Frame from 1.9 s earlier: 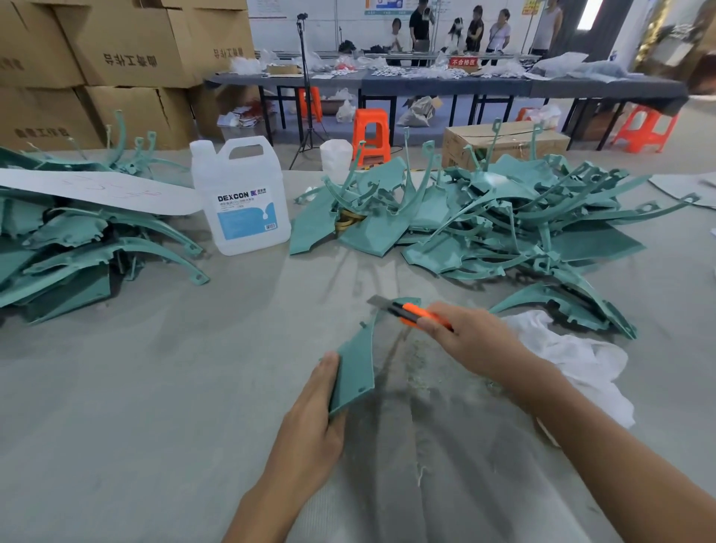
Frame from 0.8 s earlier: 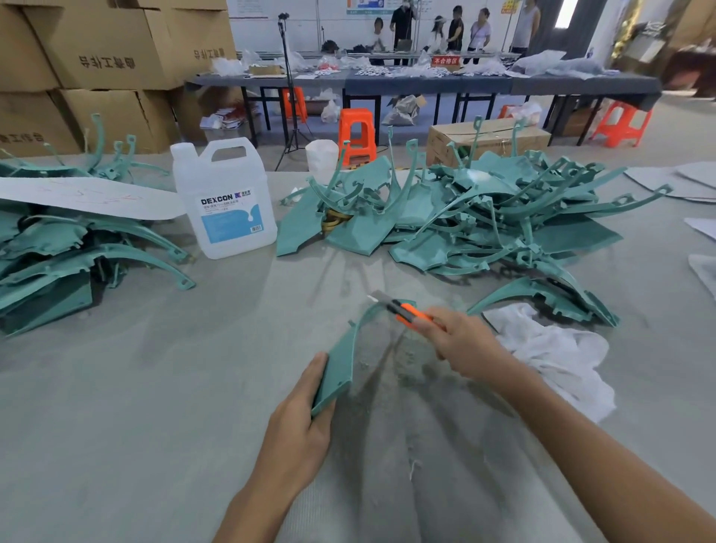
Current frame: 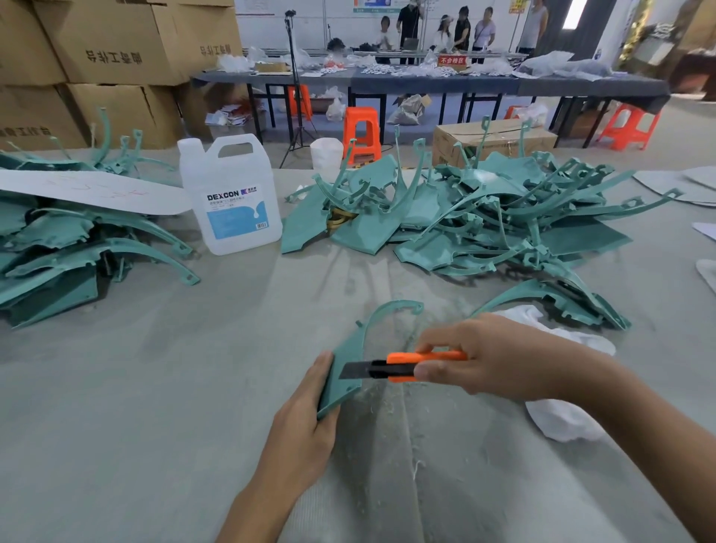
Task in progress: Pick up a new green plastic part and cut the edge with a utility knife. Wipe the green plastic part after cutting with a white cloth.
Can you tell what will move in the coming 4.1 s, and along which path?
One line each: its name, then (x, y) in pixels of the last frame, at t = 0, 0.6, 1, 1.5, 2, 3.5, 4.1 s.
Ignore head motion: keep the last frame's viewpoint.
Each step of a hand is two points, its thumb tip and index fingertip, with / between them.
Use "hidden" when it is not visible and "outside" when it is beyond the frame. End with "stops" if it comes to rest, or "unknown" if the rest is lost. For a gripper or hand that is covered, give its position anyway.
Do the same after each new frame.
green plastic part with curved arm: (345, 364) (346, 364) (327, 359) (318, 343) (287, 354) (316, 367) (278, 317)
orange and black utility knife: (412, 365) (458, 307) (375, 339) (427, 294) (441, 269) (450, 390) (450, 390)
white cloth: (559, 392) (559, 392) (559, 392) (559, 392) (559, 392) (403, 272) (358, 322)
left hand: (333, 397)/(327, 350) (333, 396)/(324, 348) (327, 381)/(320, 345) (317, 373)/(322, 364) (291, 383)/(300, 371) (328, 439)/(339, 392) (220, 315)/(300, 296)
right hand: (417, 366)/(421, 366) (460, 305)/(473, 318) (384, 349)/(383, 351) (426, 297)/(431, 309) (439, 270)/(443, 279) (416, 233)/(425, 236) (387, 292)/(388, 316)

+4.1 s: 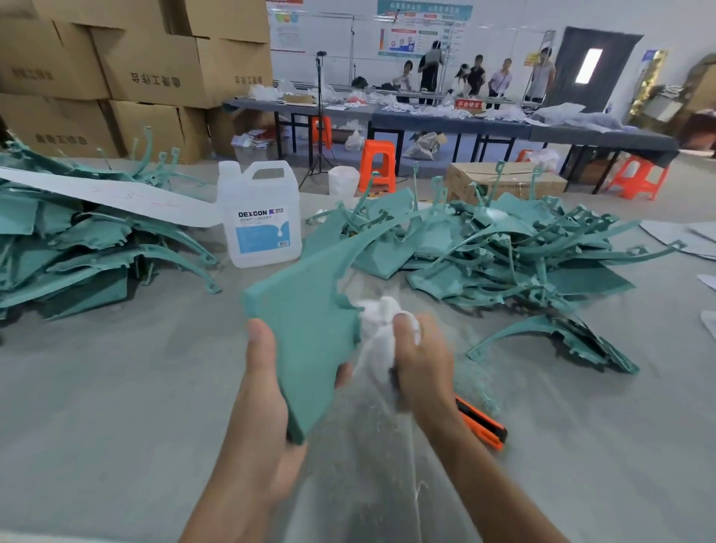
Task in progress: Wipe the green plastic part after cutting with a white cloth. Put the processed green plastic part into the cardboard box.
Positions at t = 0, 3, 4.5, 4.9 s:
green plastic part with curved arm: (498, 222) (498, 222) (351, 374) (360, 369)
orange and black utility knife: (470, 418) (470, 418) (470, 418) (459, 394)
white cloth: (383, 334) hidden (553, 406) (553, 406)

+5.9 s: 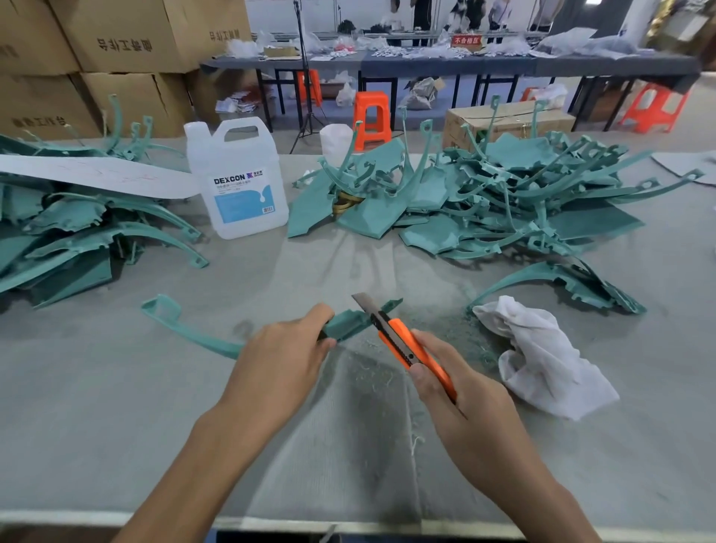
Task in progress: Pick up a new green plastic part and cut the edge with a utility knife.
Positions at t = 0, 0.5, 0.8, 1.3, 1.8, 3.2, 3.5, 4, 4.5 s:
green plastic part with curved arm: (339, 326) (345, 335) (347, 331) (347, 334) (334, 324) (317, 324) (325, 323) (319, 324) (320, 332)
orange and black utility knife: (408, 347) (418, 354) (459, 346) (446, 338) (435, 332) (433, 330) (430, 335) (410, 336) (390, 357)
left hand: (334, 335)/(321, 332) (341, 344)/(330, 338) (339, 341)/(329, 336) (340, 345)/(330, 340) (324, 338)/(314, 333) (294, 313)/(286, 288) (333, 368)/(316, 307) (305, 325)/(308, 316) (307, 336)/(303, 328)
right hand: (418, 375)/(405, 337) (434, 375)/(416, 339) (464, 363)/(453, 327) (452, 351)/(448, 315) (437, 345)/(436, 312) (437, 349)/(434, 329) (435, 349)/(436, 329) (424, 356)/(424, 336) (403, 373)/(400, 346)

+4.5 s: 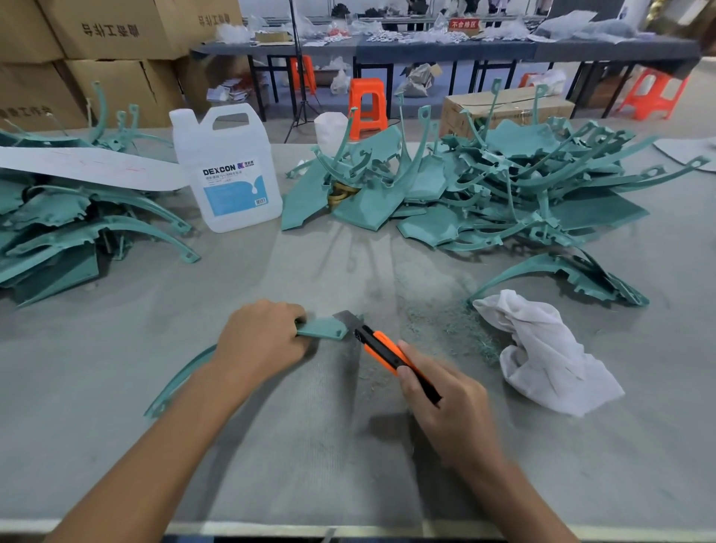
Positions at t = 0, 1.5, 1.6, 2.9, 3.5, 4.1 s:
green plastic part with curved arm: (317, 329) (312, 325) (310, 325) (272, 316) (327, 344) (308, 346)
orange and black utility knife: (389, 355) (426, 325) (424, 322) (440, 314) (402, 367) (369, 358)
left hand: (303, 334)/(299, 325) (309, 329)/(300, 316) (302, 336)/(297, 305) (256, 326)/(250, 274) (322, 366)/(321, 333) (311, 348)/(311, 349)
right hand: (403, 371)/(400, 343) (432, 333)/(425, 313) (436, 336)/(432, 314) (450, 328)/(448, 307) (418, 387)/(410, 358) (386, 376)/(375, 356)

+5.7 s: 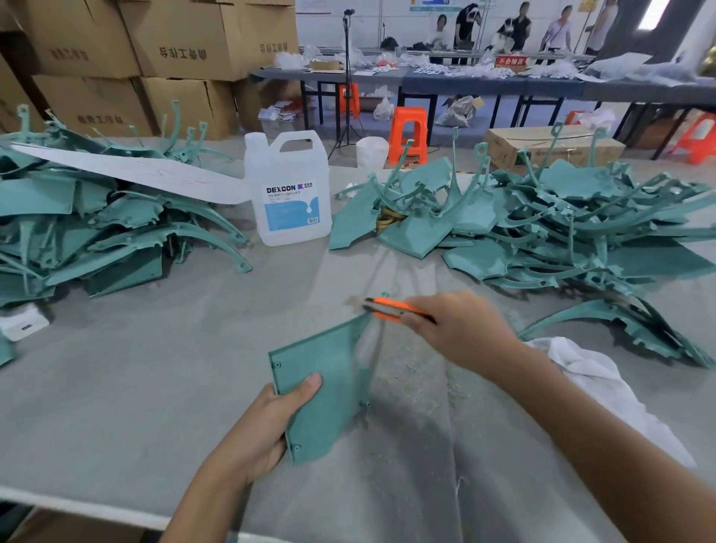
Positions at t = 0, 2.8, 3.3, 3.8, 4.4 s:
green plastic part with curved arm: (324, 383) hidden hidden (333, 413) (295, 405)
orange and black utility knife: (397, 310) (434, 340) (443, 339) (453, 338) (473, 329)
right hand: (405, 312)/(410, 321) (442, 359)/(445, 338) unknown

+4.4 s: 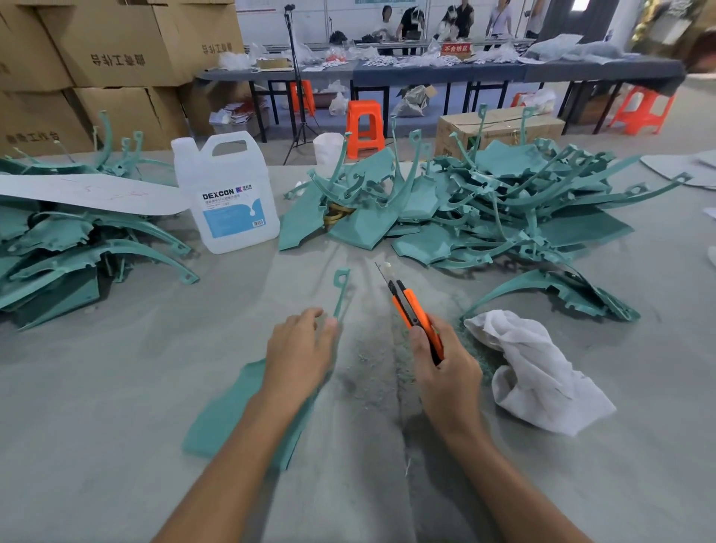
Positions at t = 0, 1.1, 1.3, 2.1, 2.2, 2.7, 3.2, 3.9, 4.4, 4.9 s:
green plastic part with curved arm: (246, 412) (196, 337) (194, 337) (191, 333) (189, 335) (213, 340) (300, 326) (311, 321) (311, 320) (322, 331)
orange and black utility knife: (412, 312) (382, 335) (368, 342) (383, 338) (380, 336) (402, 324) (393, 330) (356, 358) (356, 360) (368, 345)
left hand: (329, 317)/(323, 316) (305, 335)/(309, 330) (302, 336)/(308, 330) (303, 335)/(305, 332) (304, 335)/(306, 332) (309, 344)/(321, 337) (325, 391)/(297, 351) (324, 376)/(288, 332) (325, 377)/(290, 335) (333, 366)/(311, 334)
right hand: (420, 329)/(420, 318) (388, 357)/(384, 324) (381, 362)/(375, 332) (388, 345)/(384, 324) (388, 344)/(386, 322) (406, 334)/(408, 315) (395, 341)/(401, 316) (368, 377)/(371, 369) (369, 378)/(370, 371) (380, 374)/(374, 354)

